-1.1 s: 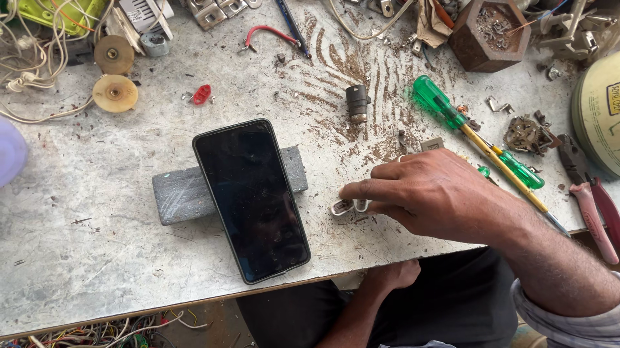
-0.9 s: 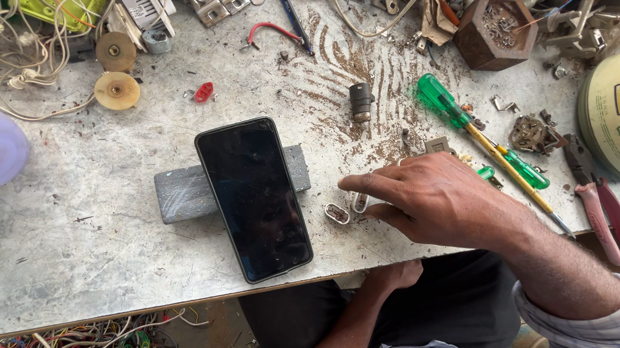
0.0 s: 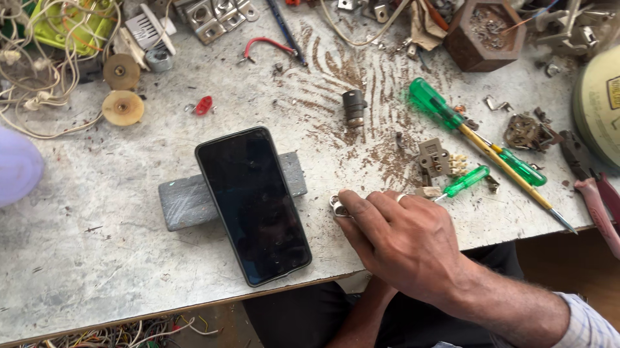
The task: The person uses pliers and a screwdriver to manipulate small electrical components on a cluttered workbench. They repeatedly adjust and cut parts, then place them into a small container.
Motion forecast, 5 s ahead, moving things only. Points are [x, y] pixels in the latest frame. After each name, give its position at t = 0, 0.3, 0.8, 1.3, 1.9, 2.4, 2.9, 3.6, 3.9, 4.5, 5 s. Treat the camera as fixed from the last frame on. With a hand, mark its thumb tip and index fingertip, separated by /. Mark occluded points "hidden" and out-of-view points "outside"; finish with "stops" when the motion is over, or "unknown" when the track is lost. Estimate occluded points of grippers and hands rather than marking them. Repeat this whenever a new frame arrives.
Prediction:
white oval cap: [336, 202] [337, 200] [515, 289] outside hidden hidden hidden hidden hidden hidden hidden
white oval cap: [342, 210] [346, 206] [529, 278] outside hidden hidden hidden hidden hidden hidden hidden
small metal pliers: hidden hidden hidden [395, 238] [356, 226] [353, 204] [401, 221] [395, 222] [396, 223] [393, 215] [390, 209]
small dark metal strip: [492, 181] [492, 181] [492, 181] [492, 181] [492, 181] [492, 181] [492, 181] [466, 136] [468, 145] [586, 280] outside
left hand: [370, 224]/[388, 211] [376, 227]/[394, 216] [414, 252]/[413, 233] [394, 254]/[388, 246] [361, 241]/[357, 231] [356, 217]/[352, 212] [404, 222]/[398, 220] [404, 222]/[401, 223] [406, 223]/[402, 221] [399, 220]/[389, 212] [398, 218]/[391, 227]
right hand: [343, 222]/[345, 196] [344, 219]/[351, 196] [544, 294]/[505, 289] outside outside outside [619, 276]/outside [473, 136]/[478, 127] [473, 145]/[477, 133] [516, 192]/[526, 188] outside

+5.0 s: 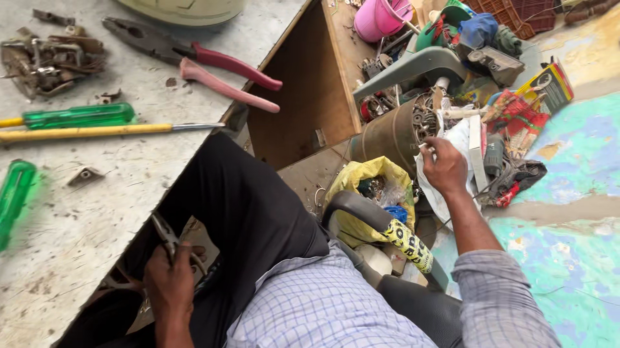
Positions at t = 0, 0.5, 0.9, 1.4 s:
small metal pliers: [171, 243] [182, 235] [179, 241] [179, 243]
right hand: [424, 150]/[428, 142] [430, 118]/[438, 108] [173, 183]/[155, 183] [65, 198]/[36, 191]

